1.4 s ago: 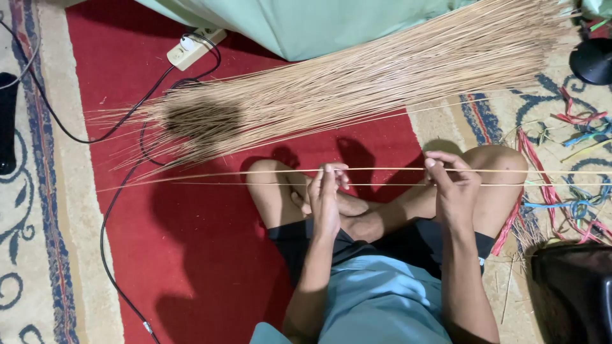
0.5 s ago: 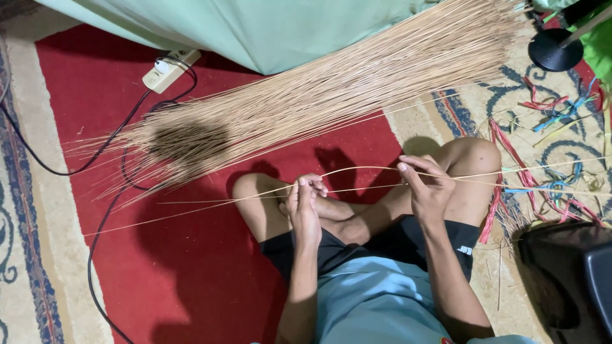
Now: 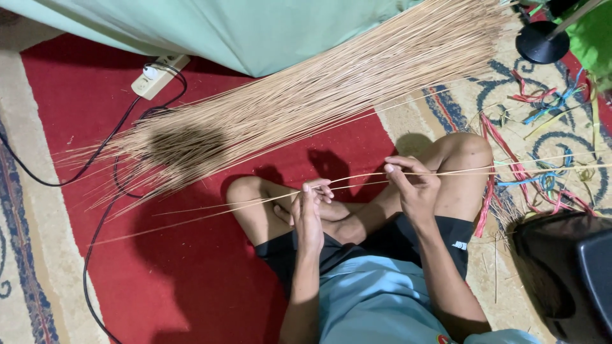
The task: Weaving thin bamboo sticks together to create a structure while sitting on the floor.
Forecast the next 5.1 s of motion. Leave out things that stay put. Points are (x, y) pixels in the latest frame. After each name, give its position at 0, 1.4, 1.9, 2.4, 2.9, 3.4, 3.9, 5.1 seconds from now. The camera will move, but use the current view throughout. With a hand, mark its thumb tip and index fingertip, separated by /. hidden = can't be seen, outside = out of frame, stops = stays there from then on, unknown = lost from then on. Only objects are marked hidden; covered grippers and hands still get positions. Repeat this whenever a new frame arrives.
long thin bamboo stick: (373, 174) (405, 174) (419, 174) (415, 181) (417, 176) (411, 176) (414, 177) (426, 169)
left hand: (305, 184)/(326, 182) (314, 188)/(325, 182) (314, 187)/(316, 183) (309, 191)/(323, 185) (316, 192)/(327, 186) (297, 198)/(308, 197) (300, 197)/(316, 196) (298, 198)/(313, 196)
right hand: (386, 165)/(388, 159) (379, 169)/(381, 161) (375, 172)/(374, 175) (358, 179)/(356, 172) (344, 189)/(344, 186) (329, 195)/(331, 190) (324, 194)/(327, 190) (324, 194)/(325, 190)

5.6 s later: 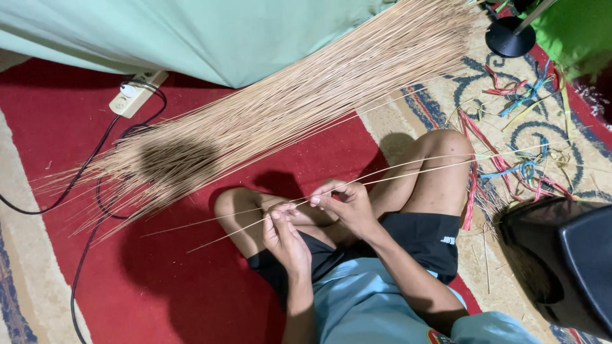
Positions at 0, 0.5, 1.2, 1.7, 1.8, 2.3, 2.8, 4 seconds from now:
long thin bamboo stick: (406, 164) (394, 167) (377, 162) (381, 159) (385, 160) (398, 184) (406, 201) (410, 194)
left hand: (274, 212)/(289, 208) (280, 210)/(286, 206) (278, 203)/(292, 203) (296, 205)/(305, 201) (289, 206)/(293, 201) (280, 209)/(284, 206) (296, 208)/(299, 214) (298, 213)/(301, 216)
right hand: (311, 201)/(312, 197) (313, 199)/(313, 195) (319, 195)/(320, 191) (311, 203)/(313, 197) (317, 195)/(320, 191) (319, 192)/(322, 190) (306, 212)/(309, 209) (308, 217)/(312, 215)

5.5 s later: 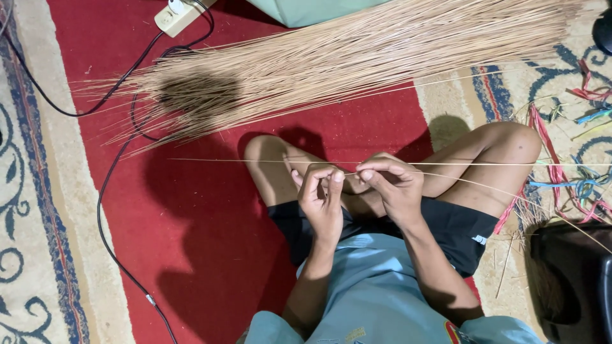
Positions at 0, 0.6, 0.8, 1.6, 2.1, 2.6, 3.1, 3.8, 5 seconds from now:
long thin bamboo stick: (473, 183) (473, 181) (472, 192) (476, 192) (477, 183) (476, 197) (476, 198) (476, 220) (482, 212)
left hand: (340, 171)/(340, 178) (344, 170)/(343, 173) (335, 168)/(337, 174) (353, 173)/(350, 176) (361, 178)/(358, 183) (345, 172)/(344, 179) (340, 171)/(341, 179) (335, 169)/(337, 182) (358, 172)/(353, 178)
right hand: (360, 171)/(358, 170) (351, 181)/(352, 184) (356, 178)/(358, 183) (366, 177)/(363, 176) (374, 168)/(371, 188) (356, 182)/(349, 188) (364, 180)/(360, 178) (360, 181)/(354, 183) (367, 174)/(362, 180)

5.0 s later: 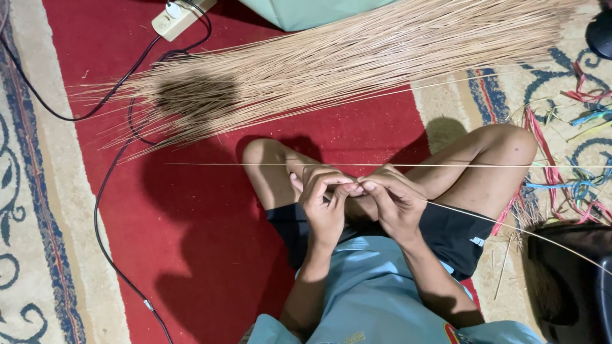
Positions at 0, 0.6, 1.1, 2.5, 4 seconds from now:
long thin bamboo stick: (480, 217) (474, 194) (480, 212) (480, 214) (480, 218)
left hand: (357, 177)/(351, 184) (312, 178)/(331, 179) (357, 181)/(356, 181) (353, 187)/(353, 189) (348, 183)/(350, 183)
right hand: (365, 179)/(361, 185) (381, 172)/(374, 175) (368, 181)/(364, 184) (363, 181)/(360, 187) (358, 186)/(355, 186)

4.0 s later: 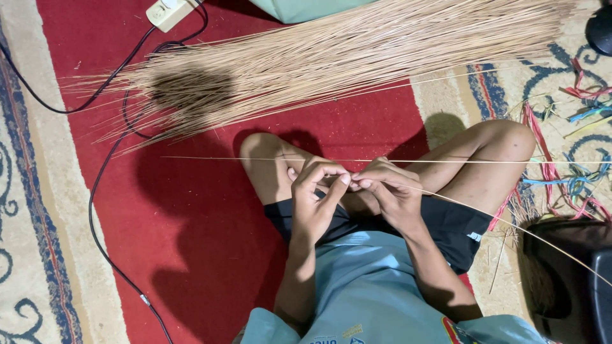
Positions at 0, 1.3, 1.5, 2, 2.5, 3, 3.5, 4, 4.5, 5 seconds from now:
long thin bamboo stick: (480, 211) (472, 187) (457, 183) (436, 173) (431, 180) (427, 177) (419, 174) (407, 170) (408, 169) (380, 169)
left hand: (347, 176)/(350, 176) (310, 166)/(332, 161) (333, 169)/(352, 166) (324, 164)/(342, 160) (343, 170)/(364, 168) (327, 161)/(351, 162) (333, 159)/(353, 161) (348, 160)/(367, 163) (352, 158)/(366, 167) (356, 164)/(364, 171)
right hand: (358, 179)/(354, 179) (384, 163)/(372, 167) (377, 165)/(368, 168) (380, 163)/(374, 161) (369, 168)/(370, 153) (379, 165)/(375, 151) (384, 162)/(378, 149) (388, 161)/(381, 149) (394, 164)/(389, 152) (399, 164)/(397, 153)

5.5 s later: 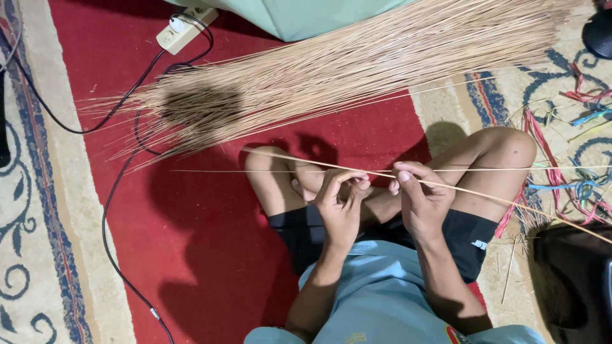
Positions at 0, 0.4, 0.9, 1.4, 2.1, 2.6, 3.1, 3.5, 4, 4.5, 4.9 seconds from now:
long thin bamboo stick: (382, 175) (375, 178) (373, 180) (383, 186) (373, 175) (371, 176) (370, 178) (368, 176) (369, 176) (360, 179) (331, 177)
left hand: (370, 177)/(365, 173) (364, 175)/(365, 174) (360, 177)/(365, 177) (354, 177)/(360, 183) (350, 176)/(358, 175) (347, 178)/(356, 174) (346, 181)/(352, 173) (349, 178)/(351, 173) (347, 177)/(356, 173) (353, 176)/(361, 178) (349, 172)/(359, 176)
right hand: (400, 173)/(397, 162) (392, 176)/(389, 167) (389, 176)/(386, 168) (381, 180)/(377, 174) (403, 168)/(396, 156) (401, 169)/(395, 158) (400, 172)/(394, 162) (400, 171)/(394, 161) (398, 169)/(390, 158) (405, 172)/(395, 162) (404, 171)/(397, 157)

